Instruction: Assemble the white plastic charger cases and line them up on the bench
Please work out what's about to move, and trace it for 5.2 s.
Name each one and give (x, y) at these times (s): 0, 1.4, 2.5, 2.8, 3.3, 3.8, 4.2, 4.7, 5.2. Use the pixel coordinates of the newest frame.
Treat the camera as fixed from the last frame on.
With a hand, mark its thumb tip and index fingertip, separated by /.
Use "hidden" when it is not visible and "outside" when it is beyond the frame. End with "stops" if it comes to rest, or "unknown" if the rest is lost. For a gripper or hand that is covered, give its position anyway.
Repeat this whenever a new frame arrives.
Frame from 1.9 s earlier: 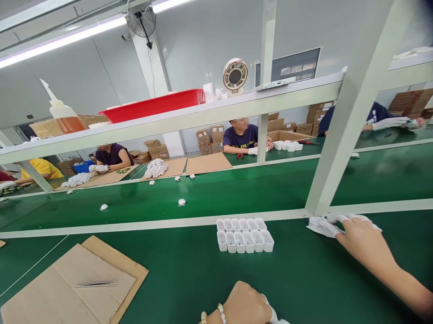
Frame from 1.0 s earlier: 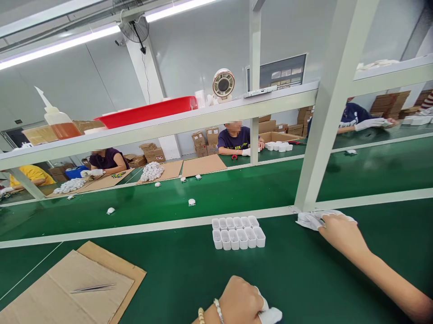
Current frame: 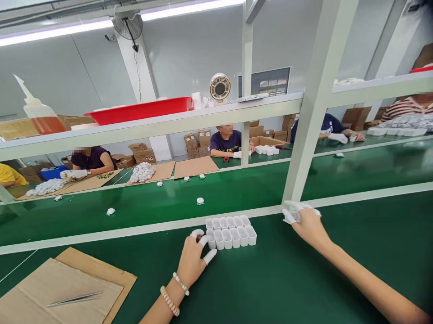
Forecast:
white plastic charger case: (210, 239) (203, 249) (210, 269) (211, 270) (211, 267) (215, 275) (216, 272) (221, 280) (225, 278)
white-padded circuit board: (200, 201) (195, 230) (226, 243) (226, 244) (228, 242) (224, 254) (223, 248) (234, 254) (243, 255)
left hand: (211, 249)/(210, 242) (203, 249)/(201, 240) (212, 260)/(212, 255) (212, 261)/(214, 255) (215, 261)/(213, 254) (222, 276)/(223, 267) (222, 272)/(221, 262) (224, 276)/(225, 267) (227, 278)/(224, 265)
right hand: (286, 212)/(284, 204) (220, 236)/(217, 220) (226, 277)/(226, 262) (224, 278)/(226, 261) (222, 281)/(223, 250) (223, 302)/(216, 274) (223, 288)/(220, 266) (225, 297)/(219, 255) (224, 288)/(223, 259)

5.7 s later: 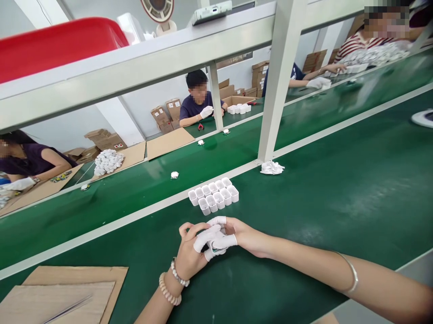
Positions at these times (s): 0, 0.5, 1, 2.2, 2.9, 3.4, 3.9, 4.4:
white plastic charger case: (216, 243) (215, 238) (218, 243) (216, 238) (192, 174) stops
white plastic charger case: (194, 197) (194, 197) (194, 197) (194, 197) (194, 197) (194, 197) (191, 207) (205, 225)
white-padded circuit board: (175, 175) (175, 175) (175, 175) (175, 175) (175, 175) (175, 175) (199, 166) (184, 227)
left hand: (216, 242)/(215, 232) (220, 247)/(214, 231) (222, 254)/(217, 238) (223, 246)/(215, 233) (197, 218)/(185, 199) (194, 217)/(193, 203) (191, 212)/(194, 208) (207, 231)/(200, 215)
right hand: (212, 245)/(206, 230) (216, 243)/(209, 225) (220, 238)/(216, 234) (218, 229)/(214, 229) (202, 179)/(203, 175) (216, 157)/(217, 153) (229, 155)/(231, 153) (231, 211)/(221, 197)

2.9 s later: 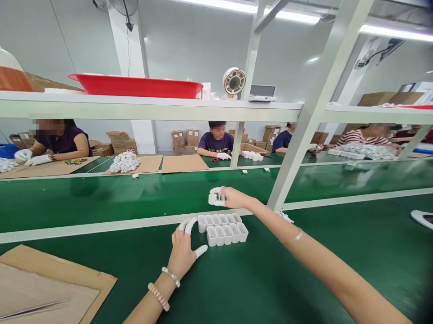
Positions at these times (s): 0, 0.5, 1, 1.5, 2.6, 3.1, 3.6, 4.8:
white plastic charger case: (202, 223) (202, 223) (198, 231) (214, 255) (216, 285) stops
white-padded circuit board: (222, 193) (222, 193) (235, 193) (235, 237) (230, 288) (228, 285) (227, 285) (224, 284)
left hand: (202, 245)/(197, 221) (199, 243)/(203, 227) (199, 237)/(203, 233) (215, 262)/(214, 241) (219, 276)/(222, 271) (222, 278)/(222, 270) (222, 276)/(221, 270) (226, 282)/(225, 273)
right hand: (218, 206)/(219, 203) (229, 191)/(231, 187) (241, 193)/(243, 191) (244, 247)/(238, 229) (237, 299)/(235, 269) (235, 298)/(234, 276) (233, 298)/(234, 278) (229, 299)/(226, 273)

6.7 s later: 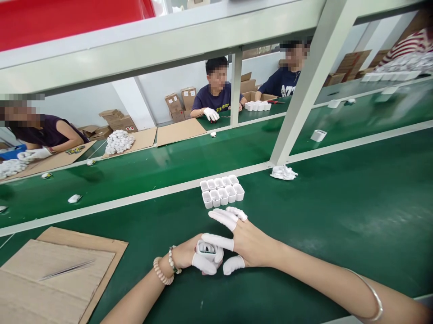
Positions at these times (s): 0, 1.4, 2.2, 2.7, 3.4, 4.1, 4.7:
white plastic charger case: (208, 251) (207, 254) (207, 246) (210, 240) (207, 168) (289, 145) (289, 145)
left hand: (217, 275)/(215, 264) (216, 275)/(215, 265) (222, 261)/(219, 241) (222, 247)/(216, 213) (216, 227)/(200, 202) (208, 202)/(208, 185) (218, 207)/(227, 194)
right hand: (221, 272)/(204, 235) (226, 266)/(207, 242) (224, 254)/(209, 234) (219, 245)/(207, 228) (206, 166)/(208, 164) (195, 191)/(189, 143) (201, 203)/(186, 155)

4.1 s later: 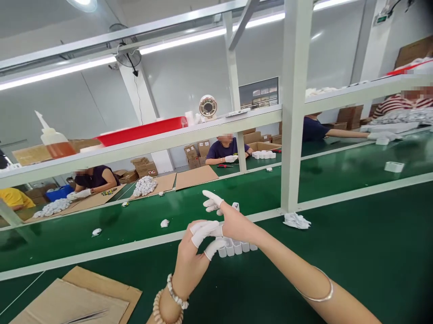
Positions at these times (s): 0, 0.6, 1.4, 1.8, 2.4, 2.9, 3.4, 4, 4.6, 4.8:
white plastic charger case: (222, 250) (222, 250) (222, 250) (222, 250) (222, 250) (222, 250) (215, 246) (195, 228) (187, 226) (188, 226)
white-padded circuit board: (164, 223) (164, 223) (164, 223) (164, 223) (164, 223) (207, 215) (213, 215) (218, 209) (201, 225) (201, 225)
left hand: (220, 242)/(219, 226) (227, 245)/(232, 233) (207, 239)/(194, 203) (195, 246)/(203, 208) (195, 227)/(197, 203) (218, 258)/(216, 251) (214, 249)/(213, 249) (196, 234)/(200, 220) (191, 235)/(194, 216) (190, 237)/(194, 216)
right hand: (210, 233)/(205, 193) (215, 243)/(204, 202) (211, 257)/(201, 244) (200, 269)/(204, 273) (216, 229)/(210, 216) (212, 217)/(213, 212) (218, 213)/(220, 210) (217, 207)/(220, 205) (213, 237)/(201, 216) (213, 237)/(198, 218)

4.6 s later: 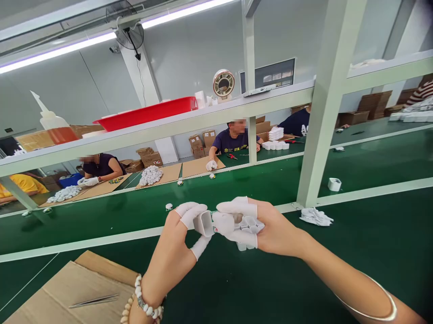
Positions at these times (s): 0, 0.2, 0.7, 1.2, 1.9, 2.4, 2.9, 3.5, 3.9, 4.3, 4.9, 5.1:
white plastic charger case: (204, 224) (208, 226) (206, 224) (208, 224) (251, 220) (265, 203) (248, 197) stops
white plastic charger case: (229, 225) (229, 225) (229, 225) (229, 225) (229, 225) (229, 225) (229, 225) (198, 212) (187, 210) (198, 221) (199, 226) (199, 226)
white-padded circuit board: (223, 223) (227, 222) (220, 224) (221, 224) (240, 221) (238, 205) hidden hidden hidden hidden hidden hidden
white-padded circuit board: (169, 207) (169, 207) (169, 207) (169, 207) (169, 207) (169, 207) (169, 207) (191, 204) (159, 208) (214, 213) (215, 223) (215, 226)
left hand: (203, 230)/(208, 209) (203, 232)/(208, 210) (202, 230)/(209, 211) (206, 230)/(210, 213) (218, 238)/(221, 217) (219, 223)/(211, 204) (230, 239)/(224, 217) (203, 218)/(203, 207) (188, 217)/(187, 196) (195, 230)/(199, 206) (198, 235)/(202, 209) (196, 235)/(202, 210)
right hand: (231, 235)/(217, 211) (230, 234)/(214, 213) (230, 233)/(211, 216) (230, 234)/(217, 221) (229, 236)/(212, 203) (224, 214)/(222, 209) (239, 199)/(241, 195) (217, 200)/(218, 198) (207, 196)/(209, 195) (220, 226)/(209, 202) (223, 238)/(207, 214) (222, 236)/(207, 214)

